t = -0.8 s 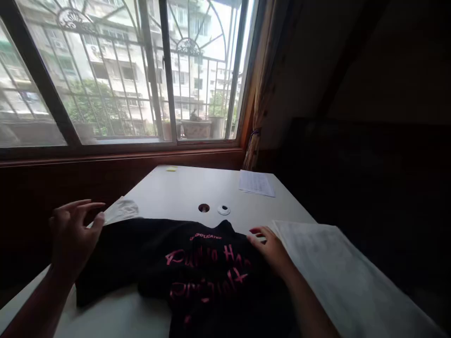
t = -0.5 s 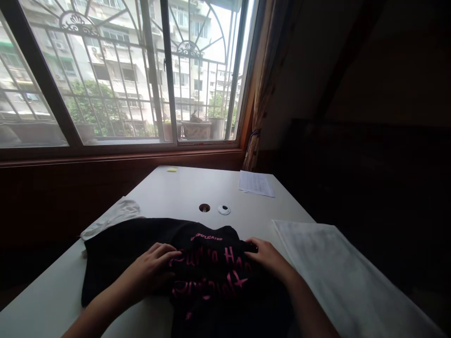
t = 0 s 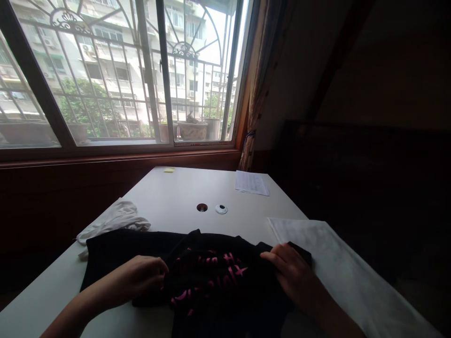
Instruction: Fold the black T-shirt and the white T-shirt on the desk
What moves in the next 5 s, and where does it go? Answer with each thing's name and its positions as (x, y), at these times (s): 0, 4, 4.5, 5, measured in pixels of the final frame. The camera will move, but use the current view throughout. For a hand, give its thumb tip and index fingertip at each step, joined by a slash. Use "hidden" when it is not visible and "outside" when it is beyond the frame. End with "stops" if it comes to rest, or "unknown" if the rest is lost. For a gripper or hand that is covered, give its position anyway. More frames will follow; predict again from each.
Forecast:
black T-shirt with pink lettering: (208, 286) (206, 277) (206, 277) (208, 268)
right hand: (283, 268)/(262, 259) outside (294, 314)/(288, 312) (275, 227)/(279, 221)

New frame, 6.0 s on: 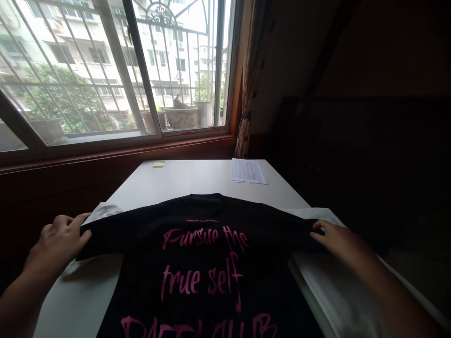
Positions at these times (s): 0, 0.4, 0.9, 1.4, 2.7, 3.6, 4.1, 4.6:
black T-shirt with pink lettering: (204, 272) (204, 271) (202, 265) (203, 265) (205, 258) (204, 263) stops
left hand: (100, 223)/(94, 213) (152, 206)/(152, 201) (158, 201)/(159, 198) (179, 191)/(179, 192) (186, 189)/(188, 187) (179, 206)/(176, 197) (163, 205)/(157, 198) unknown
right hand: (312, 232)/(314, 230) (267, 208)/(268, 202) (260, 196)/(260, 194) (221, 201)/(220, 195) (222, 191)/(221, 191) (232, 204)/(231, 195) (235, 205)/(237, 196) (236, 204)/(239, 196)

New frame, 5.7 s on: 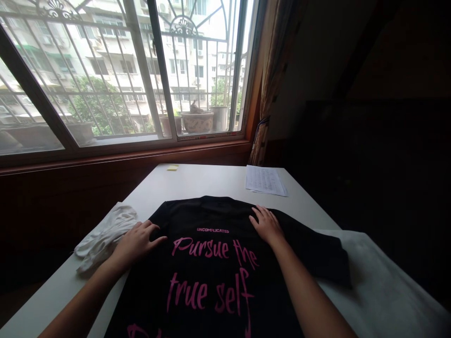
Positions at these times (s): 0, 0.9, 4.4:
black T-shirt with pink lettering: (211, 279) (211, 277) (204, 317)
left hand: (160, 235)/(159, 231) (120, 217)/(118, 215) (108, 237)/(111, 230)
right hand: (252, 216)/(253, 208) (252, 216)/(253, 209) (297, 282)/(292, 266)

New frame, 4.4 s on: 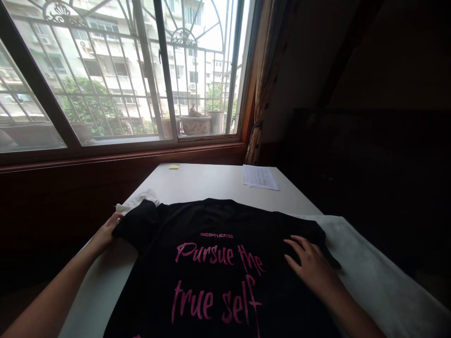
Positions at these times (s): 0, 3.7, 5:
black T-shirt with pink lettering: (215, 284) (223, 301) (222, 290)
right hand: (289, 253)/(285, 242) (324, 239)/(331, 244) (240, 213)/(239, 212)

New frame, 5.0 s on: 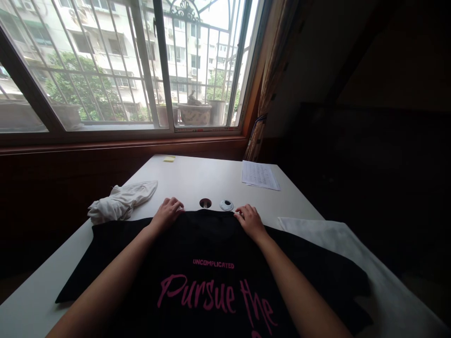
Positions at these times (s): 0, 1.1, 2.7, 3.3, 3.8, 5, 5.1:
black T-shirt with pink lettering: (213, 299) (215, 298) (211, 302) (214, 299) (213, 298) (202, 289) (201, 289)
left hand: (184, 211)/(184, 209) (199, 241)/(202, 219) unknown
right hand: (236, 214)/(236, 213) (240, 217)/(240, 216) (242, 216)/(241, 217) (243, 216)/(241, 217) (187, 221)/(186, 219) (150, 221)/(148, 211) (149, 223)/(146, 213)

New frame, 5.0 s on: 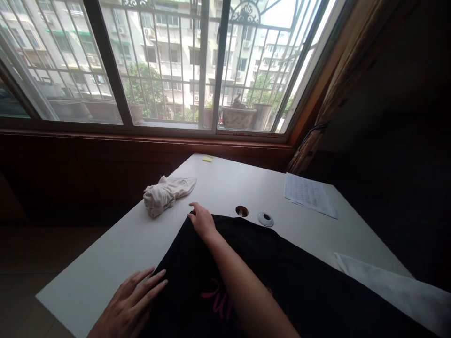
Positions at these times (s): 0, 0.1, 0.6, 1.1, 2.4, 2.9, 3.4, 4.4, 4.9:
black T-shirt with pink lettering: (236, 302) (235, 302) (238, 309) (245, 314) (250, 319) (248, 312) (242, 302) stops
left hand: (148, 301)/(168, 283) (148, 304)/(169, 286) (192, 269)/(199, 243) (209, 239)/(208, 220) (200, 215)/(198, 214) (195, 207)/(194, 206) (209, 212)/(212, 208) (230, 231)/(227, 214) (230, 231)/(227, 214)
right hand: (190, 215)/(189, 206) (189, 216)/(187, 207) (203, 223)/(200, 212) (268, 296)/(257, 272) unknown

